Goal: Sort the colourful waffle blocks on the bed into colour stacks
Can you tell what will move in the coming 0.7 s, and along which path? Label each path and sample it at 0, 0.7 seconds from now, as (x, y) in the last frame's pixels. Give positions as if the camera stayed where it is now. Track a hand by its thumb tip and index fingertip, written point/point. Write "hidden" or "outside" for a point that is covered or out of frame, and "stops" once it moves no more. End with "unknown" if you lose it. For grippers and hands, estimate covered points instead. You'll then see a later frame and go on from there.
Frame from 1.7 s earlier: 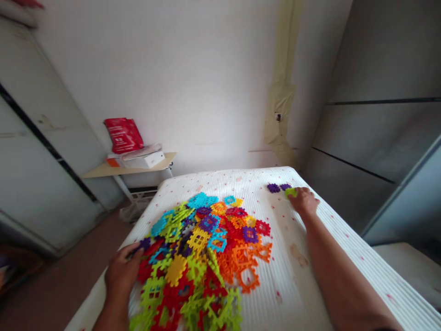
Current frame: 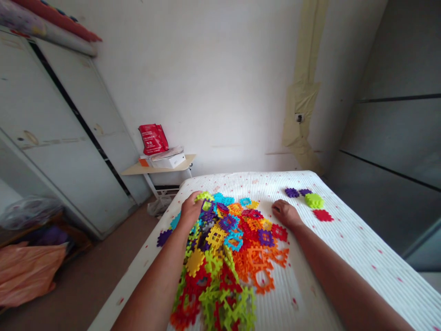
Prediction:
lime green window waffle block: (204, 197) (244, 230)
left hand: (201, 200)/(202, 193) (238, 230)/(237, 215)
right hand: (275, 209)/(273, 211) (287, 214)/(283, 214)

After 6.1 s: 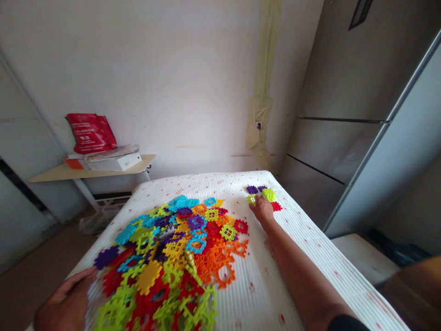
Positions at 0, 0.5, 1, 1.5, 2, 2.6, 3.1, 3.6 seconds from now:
right hand: (252, 205)/(255, 202) (256, 203)/(257, 202) (256, 203)/(257, 203) (249, 204)/(248, 205) (246, 207)/(245, 210) stops

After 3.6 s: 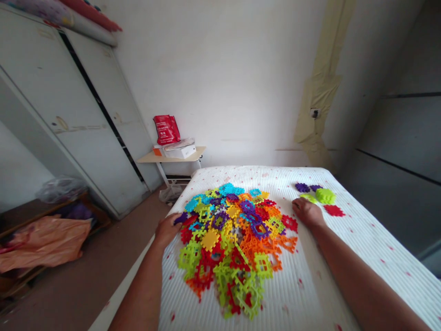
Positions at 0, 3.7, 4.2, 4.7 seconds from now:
solid purple waffle block: (181, 218) hidden hidden (314, 186)

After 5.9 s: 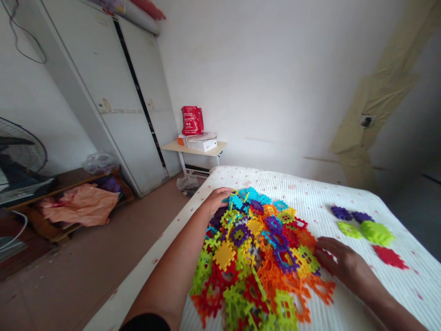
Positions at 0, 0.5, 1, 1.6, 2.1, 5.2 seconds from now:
solid purple waffle block: (218, 218) (218, 218) (221, 216) (221, 215) (232, 215) (362, 214)
left hand: (233, 194)/(233, 192) (226, 199)/(228, 196) (218, 226)/(227, 213) (219, 214)/(226, 206) (230, 213)/(229, 211) unknown
right hand: (319, 252)/(315, 248) (324, 252)/(321, 248) (322, 252)/(318, 249) (322, 251)/(319, 250) (321, 250)/(319, 253) (354, 213)/(368, 210)

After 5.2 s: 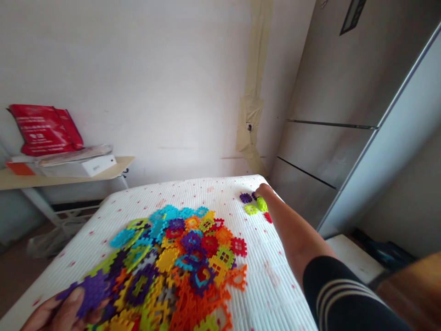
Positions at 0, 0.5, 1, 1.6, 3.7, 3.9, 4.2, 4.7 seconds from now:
solid purple waffle block: (256, 195) (254, 196) (254, 197) (245, 202) hidden hidden hidden hidden
solid purple waffle block: hidden hidden (95, 291) (127, 284) hidden (257, 195) stops
right hand: (252, 196)/(259, 190) (251, 197)/(257, 192) (252, 197)/(258, 191) (155, 276)/(156, 250) unknown

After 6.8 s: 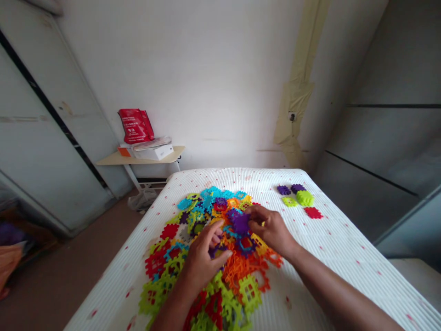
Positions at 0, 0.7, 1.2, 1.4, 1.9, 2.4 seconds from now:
solid purple waffle block: (240, 223) (277, 216) (277, 207) (289, 187) (297, 186) (297, 186)
left hand: (222, 246)/(221, 223) (204, 239)/(203, 237) (198, 245)/(200, 238) stops
right hand: (253, 221)/(247, 216) (288, 215)/(281, 212) (279, 212)/(278, 203) (288, 191)/(291, 185) (296, 187)/(303, 181) (294, 188)/(301, 182)

